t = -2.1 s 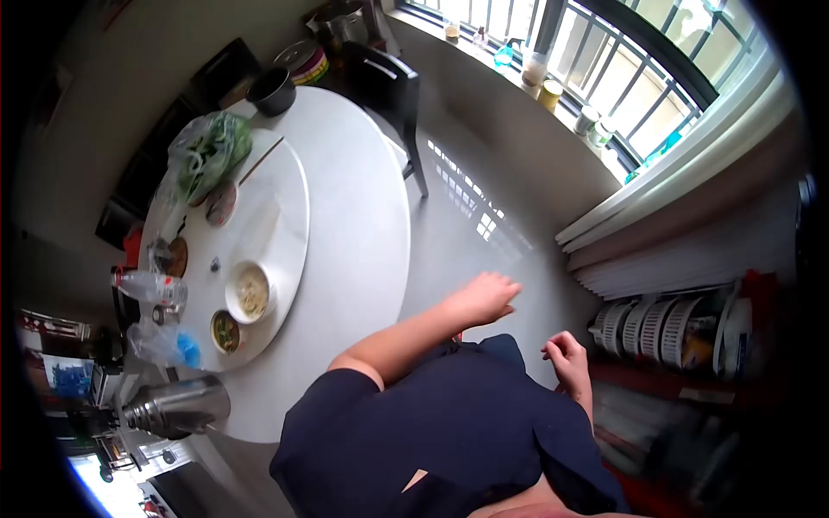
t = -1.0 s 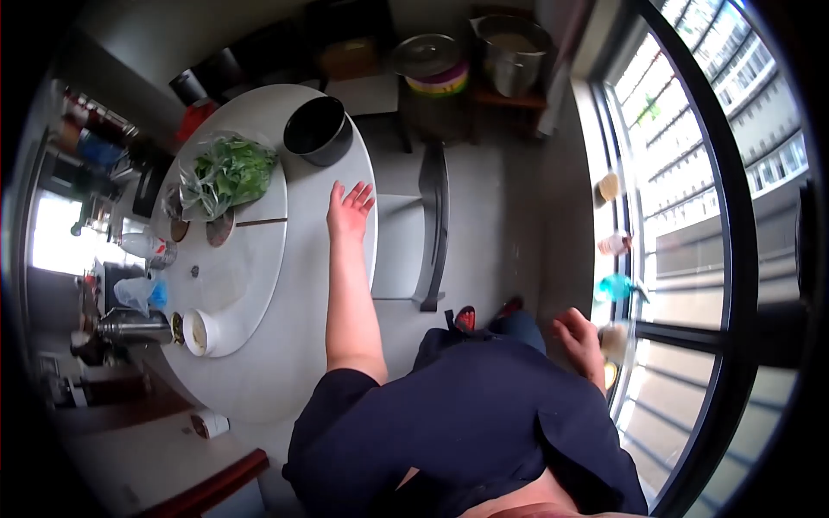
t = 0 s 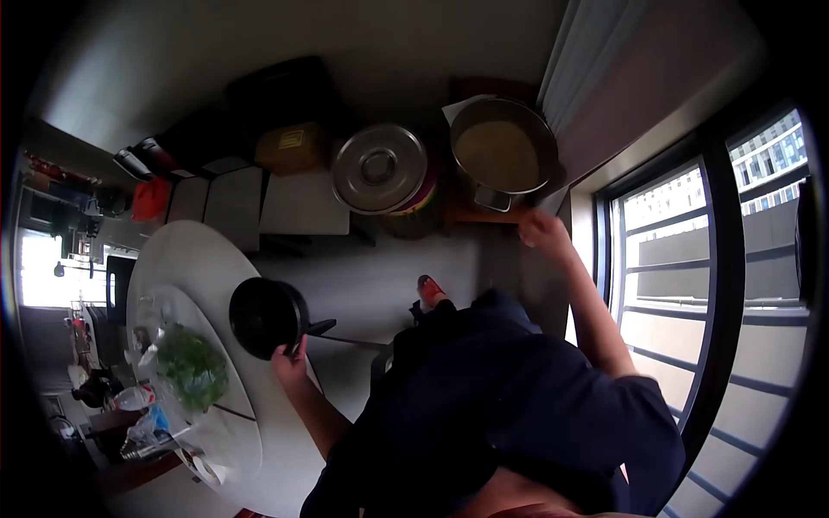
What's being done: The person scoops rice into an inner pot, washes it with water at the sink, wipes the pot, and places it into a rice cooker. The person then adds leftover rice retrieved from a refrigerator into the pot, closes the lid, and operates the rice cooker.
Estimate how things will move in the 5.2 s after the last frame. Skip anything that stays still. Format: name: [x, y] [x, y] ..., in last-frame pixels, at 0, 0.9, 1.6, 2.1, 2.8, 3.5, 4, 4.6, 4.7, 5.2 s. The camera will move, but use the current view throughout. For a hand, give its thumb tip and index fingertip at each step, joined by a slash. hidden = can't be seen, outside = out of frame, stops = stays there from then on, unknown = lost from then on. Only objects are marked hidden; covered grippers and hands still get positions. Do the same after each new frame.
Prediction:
black inner pot: [268, 319] [435, 175] [448, 174] [457, 168] [461, 166] stops
clear plastic measuring cup: hidden hidden hidden [503, 131] [474, 126] hidden hidden [511, 124] [510, 118] [483, 125]
left hand: [287, 342]/[287, 334] [425, 205]/[421, 202] [431, 201]/[425, 196] [437, 187]/[428, 179] [444, 183]/[437, 171] [442, 187]/[434, 178] [445, 184]/[433, 173] stops
right hand: [525, 228]/[523, 228] [498, 148]/[498, 128] [484, 187]/[487, 189] [517, 127]/[507, 128] [490, 146]/[477, 116] [483, 163]/[480, 149] [483, 182]/[484, 184] [525, 123]/[515, 119] [525, 117]/[517, 111] [496, 139]/[498, 108]

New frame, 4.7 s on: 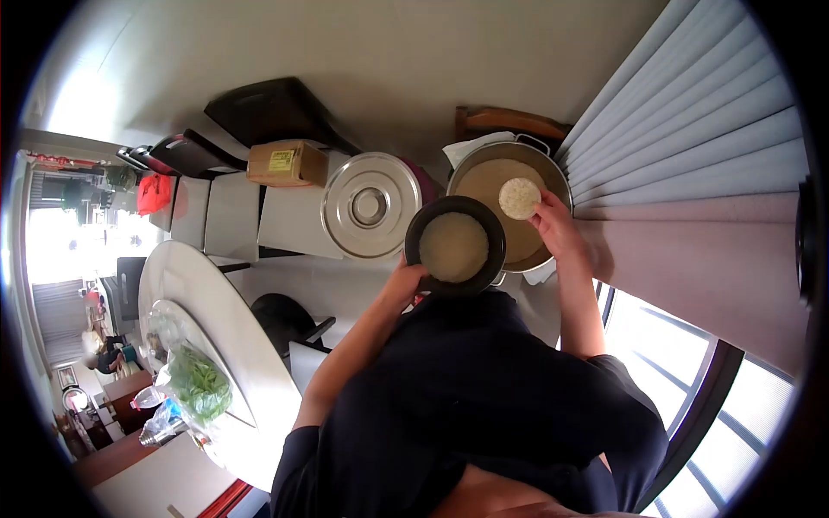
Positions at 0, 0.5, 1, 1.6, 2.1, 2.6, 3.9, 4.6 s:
black inner pot: [455, 246] [455, 246] [456, 244] [456, 244] [457, 243] [387, 298] [406, 397] [426, 425]
clear plastic measuring cup: [519, 198] [477, 224] [468, 229] [461, 230] [503, 186] hidden hidden hidden
round steel lid: [370, 206] [370, 206] [370, 206] [370, 206] [370, 206] [370, 206] [355, 209] [477, 192]
left hand: [430, 268]/[431, 246] [429, 270]/[425, 243] [431, 269]/[427, 241] [431, 268]/[427, 241] [432, 266]/[431, 247] [392, 339]/[384, 328] [431, 420]/[432, 413] [449, 438]/[452, 428]
right hand: [537, 204]/[531, 186] [489, 246]/[501, 200] [483, 249]/[490, 204] [478, 249]/[483, 205] [516, 199]/[520, 178] [494, 222]/[491, 214] [359, 212]/[344, 200] [483, 208]/[475, 185]

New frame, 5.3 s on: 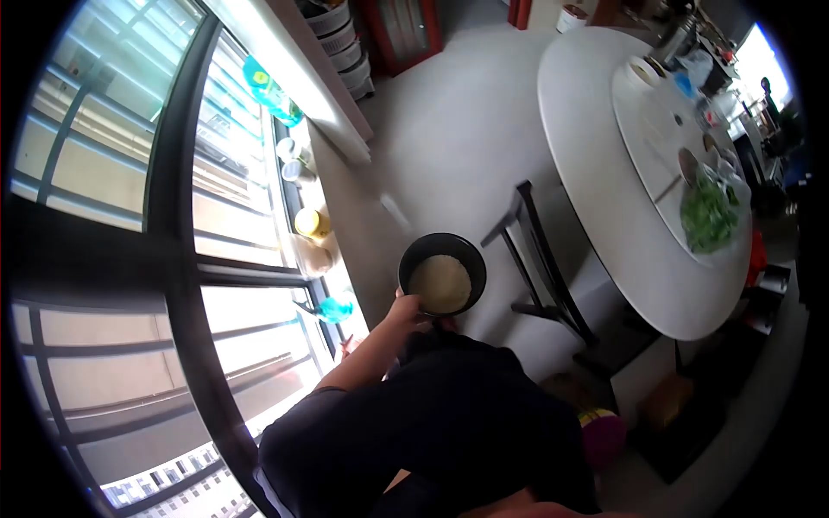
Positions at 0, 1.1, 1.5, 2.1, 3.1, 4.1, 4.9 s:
black inner pot: [442, 275] [407, 39] outside outside outside outside outside
left hand: [423, 298]/[416, 286] [396, 47]/[400, 51] [450, 1]/[454, 6] outside outside outside outside
right hand: [595, 454]/[604, 453] [478, 35]/[478, 38] [526, 28]/[525, 31] outside outside outside outside

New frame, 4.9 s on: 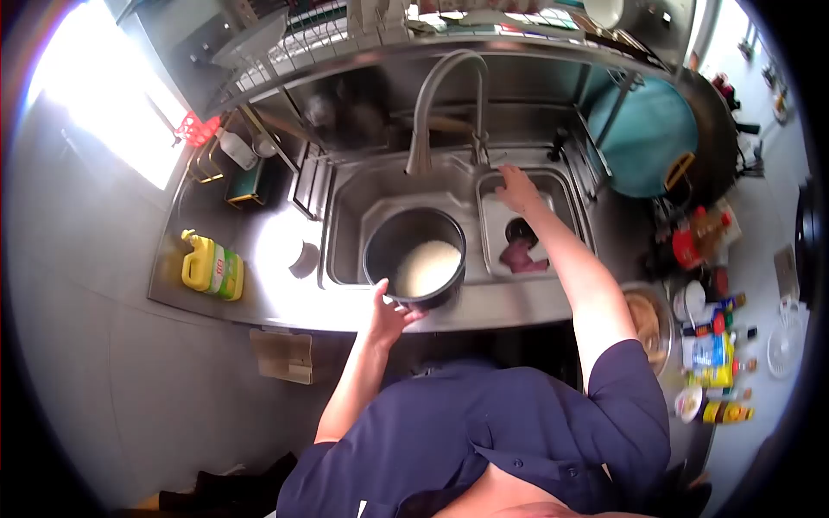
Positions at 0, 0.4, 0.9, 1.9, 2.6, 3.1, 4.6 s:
black inner pot: [414, 258] [412, 234] [416, 206] [417, 208] [408, 196] [415, 195] [405, 221]
steel faucet lever: [492, 166] [494, 160] [487, 160] [478, 151] [478, 151] [478, 151] [495, 165]
left hand: [382, 279]/[394, 283] [385, 252]/[397, 259] [393, 221]/[381, 220] [393, 218]/[392, 222] [393, 215]/[368, 207] [397, 213]/[400, 215] [388, 229]/[371, 237]
right hand: [502, 186]/[500, 165] [502, 171]/[504, 152] [499, 182]/[498, 157] [491, 174]/[493, 151] [426, 195]/[423, 191] [448, 184]/[443, 179] [498, 170]/[506, 164]

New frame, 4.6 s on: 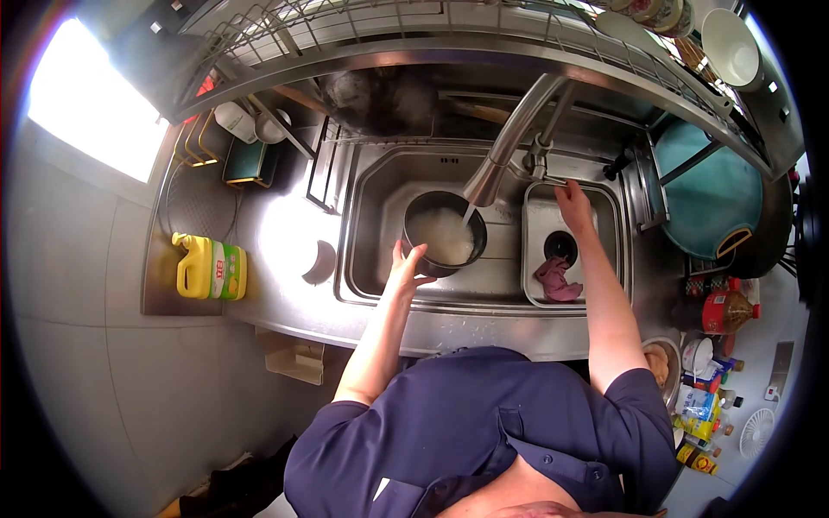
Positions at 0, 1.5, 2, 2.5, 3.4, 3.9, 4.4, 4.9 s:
black inner pot: [443, 233] [463, 275] [449, 283] [442, 289] [392, 449] outside outside outside
left hand: [424, 246]/[399, 242] [434, 297]/[409, 268] [420, 306]/[397, 272] [411, 315]/[390, 277] [389, 487]/[365, 459] outside outside outside
right hand: [557, 188]/[565, 180] [446, 276]/[435, 258] [424, 311]/[420, 300] [447, 283]/[446, 277] [414, 471]/[405, 465] outside outside outside

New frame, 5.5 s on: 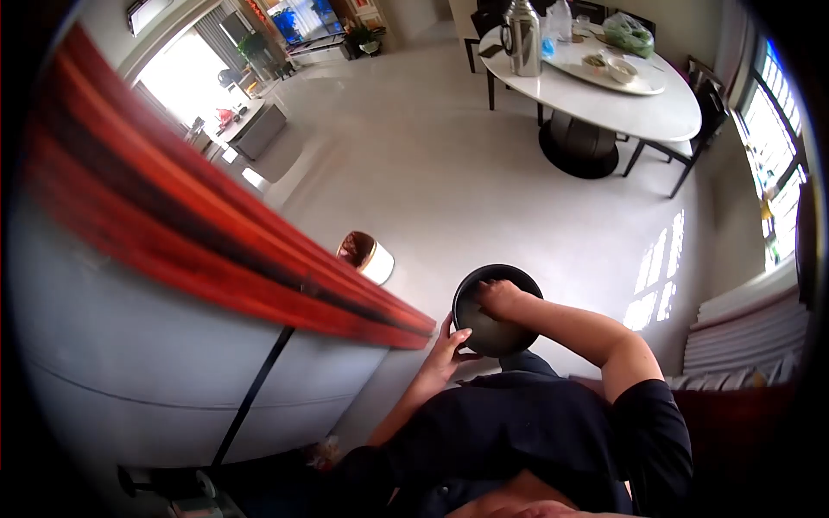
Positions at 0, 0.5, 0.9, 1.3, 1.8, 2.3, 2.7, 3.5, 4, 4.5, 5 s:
black inner pot: [497, 310] [450, 171] [414, 101] [386, 69] [355, 58] [333, 49] [314, 51] [288, 49] [279, 53] [271, 53] [263, 54]
left hand: [467, 332]/[461, 312] [430, 184]/[416, 188] [396, 108]/[389, 117] [374, 72]/[369, 82] [345, 59]/[341, 71] [324, 51]/[321, 59] [307, 53]/[304, 60] [283, 50]/[284, 55] [273, 55]/[273, 61] [266, 54]/[266, 59] [259, 56]/[260, 59]
right hand: [484, 308]/[477, 301] [444, 199]/[445, 201] [422, 118]/[422, 123] [388, 72]/[382, 73] [357, 76]/[356, 80] [330, 56]/[327, 58] [316, 60]/[317, 63] [290, 52]/[289, 54] [277, 57]/[278, 60] [277, 58]/[277, 59] [264, 56]/[264, 58]

